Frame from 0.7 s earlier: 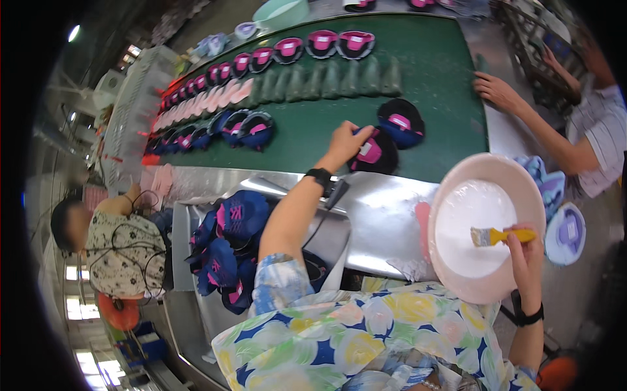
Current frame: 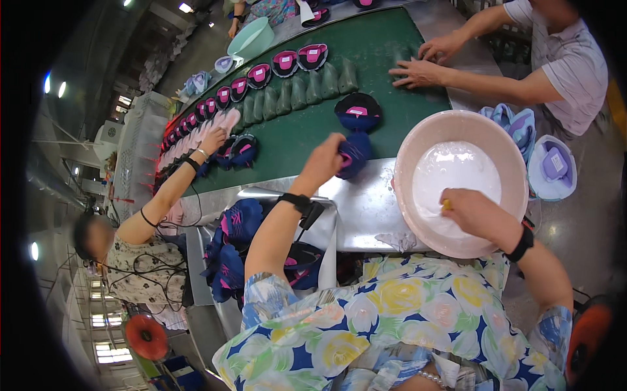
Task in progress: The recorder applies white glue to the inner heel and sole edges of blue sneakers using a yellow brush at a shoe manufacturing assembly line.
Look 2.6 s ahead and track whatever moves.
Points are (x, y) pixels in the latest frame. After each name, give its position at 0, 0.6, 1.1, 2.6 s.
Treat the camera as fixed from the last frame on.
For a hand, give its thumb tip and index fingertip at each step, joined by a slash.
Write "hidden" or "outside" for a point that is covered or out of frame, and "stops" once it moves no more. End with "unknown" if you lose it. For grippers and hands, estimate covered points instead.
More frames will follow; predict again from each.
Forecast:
yellow glue brush: (447, 205) (495, 139) (469, 168) (466, 162)
navy sneaker upper with pink tongue: (353, 154) (400, 159) (408, 151) (397, 175)
left hand: (339, 156)/(346, 139) (380, 164)/(382, 144) (393, 159)/(390, 132) (387, 151)/(399, 146)
right hand: (446, 214)/(446, 204) (493, 141)/(501, 131) (476, 156)/(476, 160) (470, 176)/(471, 163)

